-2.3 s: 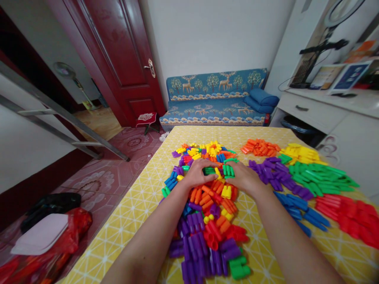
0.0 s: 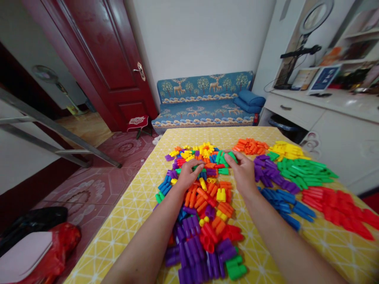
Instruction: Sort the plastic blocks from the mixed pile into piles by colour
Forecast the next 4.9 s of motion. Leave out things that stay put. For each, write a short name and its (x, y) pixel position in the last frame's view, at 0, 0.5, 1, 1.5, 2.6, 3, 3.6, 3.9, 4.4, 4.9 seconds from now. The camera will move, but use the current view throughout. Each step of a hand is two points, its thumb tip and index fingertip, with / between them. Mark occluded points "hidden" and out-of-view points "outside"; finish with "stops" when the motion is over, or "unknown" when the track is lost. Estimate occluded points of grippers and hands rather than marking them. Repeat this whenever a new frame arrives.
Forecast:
green plastic block: (230, 159) (277, 163) (317, 166) hidden hidden hidden hidden hidden hidden hidden

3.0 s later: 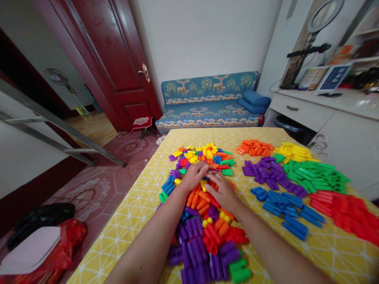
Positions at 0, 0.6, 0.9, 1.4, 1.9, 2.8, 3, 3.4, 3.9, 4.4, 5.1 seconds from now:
green plastic block: hidden (208, 168) (211, 166) (212, 167) (213, 167) (227, 164) (228, 162) (222, 162) (215, 165) (208, 168) (231, 168)
left hand: (209, 166)/(215, 168) (209, 166)/(213, 162) (210, 168)/(211, 161) (208, 171)/(213, 162) (209, 171)/(212, 163) (205, 172)/(208, 164) (204, 173)/(208, 164) (204, 173)/(208, 163) (205, 171)/(208, 160) (205, 172)/(209, 159) (209, 170)/(210, 162)
right hand: (206, 184)/(202, 176) (209, 182)/(205, 173) (214, 179)/(210, 169) (212, 180)/(208, 170) (210, 181)/(208, 169) (224, 171)/(229, 159) (224, 172)/(232, 155) (224, 175)/(227, 157) (221, 175)/(219, 161) (217, 175)/(214, 164) (228, 165)/(226, 161)

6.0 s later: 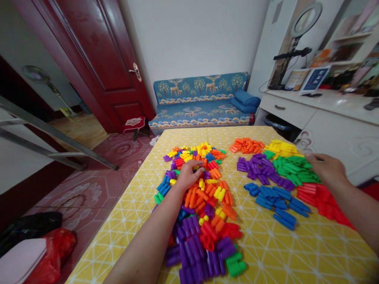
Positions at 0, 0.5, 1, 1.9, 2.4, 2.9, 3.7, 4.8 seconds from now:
orange plastic block: hidden (216, 174) (215, 172) (216, 172) (213, 169) (220, 167) (216, 166) (216, 165)
left hand: (203, 169)/(205, 164) (202, 169)/(205, 164) (201, 168)/(205, 164) (208, 171)/(210, 167) (204, 166)/(206, 167) (199, 162)/(200, 165) (200, 162)/(203, 159) (203, 169)/(202, 156)
right hand: (306, 156)/(307, 157) (277, 154)/(274, 149) (213, 173)/(208, 165) (211, 172)/(211, 168) (213, 170)/(209, 170) (220, 166)/(218, 168) (217, 168)/(218, 161) (214, 171)/(217, 159)

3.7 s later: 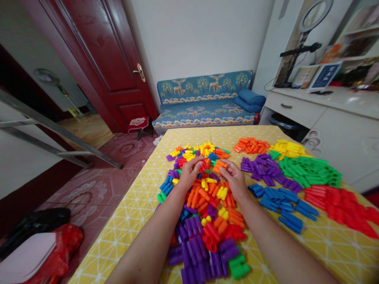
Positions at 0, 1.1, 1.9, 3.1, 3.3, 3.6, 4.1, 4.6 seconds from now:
orange plastic block: (219, 166) (219, 165) (237, 146) (239, 148) (239, 148) hidden hidden hidden
red plastic block: (203, 166) (204, 163) (204, 163) (210, 166) stops
left hand: (203, 162)/(206, 159) (206, 169)/(205, 156) stops
right hand: (220, 168)/(221, 161) (217, 172)/(220, 159) (235, 149)/(240, 145) (209, 170)/(210, 163) stops

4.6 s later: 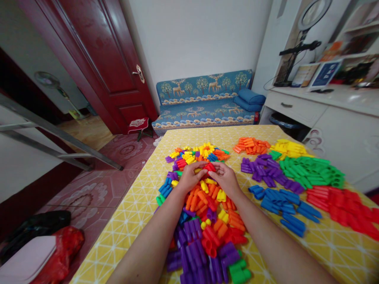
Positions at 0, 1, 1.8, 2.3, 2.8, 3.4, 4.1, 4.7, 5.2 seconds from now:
red plastic block: (210, 167) (263, 163) hidden hidden hidden hidden hidden hidden hidden
red plastic block: (181, 164) (181, 164) (180, 163) (189, 164) (210, 170) (219, 173) (357, 201) (322, 193) hidden
left hand: (207, 170)/(208, 163) (205, 168)/(207, 165) (183, 160)/(182, 151) (188, 169)/(188, 161) (210, 173)/(207, 175) (209, 174)/(207, 175) stops
right hand: (208, 172)/(210, 165) (263, 166)/(265, 159) (227, 183)/(223, 171) (215, 178)/(212, 174) (214, 178)/(215, 164) (221, 174)/(222, 167) (365, 198)/(367, 195) (315, 196)/(317, 187) (331, 210)/(328, 200)

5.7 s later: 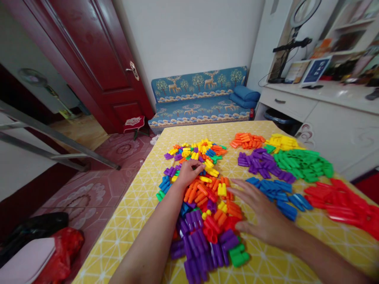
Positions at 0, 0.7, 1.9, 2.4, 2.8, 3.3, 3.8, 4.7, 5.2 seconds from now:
pile of mixed-colour blocks: (201, 200) (201, 196) (200, 197) (197, 197) (193, 184) (191, 181) (193, 179) (197, 178) (201, 178)
left hand: (205, 166)/(204, 169) (174, 148)/(184, 150) (202, 181)/(205, 167) (202, 262)/(211, 225) (201, 204)/(198, 175) (152, 175)/(148, 170) (178, 169)/(178, 160) (190, 156)/(194, 154) (215, 144)/(211, 137)
right hand: (237, 217)/(232, 188) (210, 169)/(209, 162) (224, 162)/(219, 161) (231, 180)/(227, 167) (215, 209)/(216, 180) (220, 206)/(224, 175) (212, 172)/(219, 156) (221, 161)/(221, 155) (223, 161)/(222, 156)

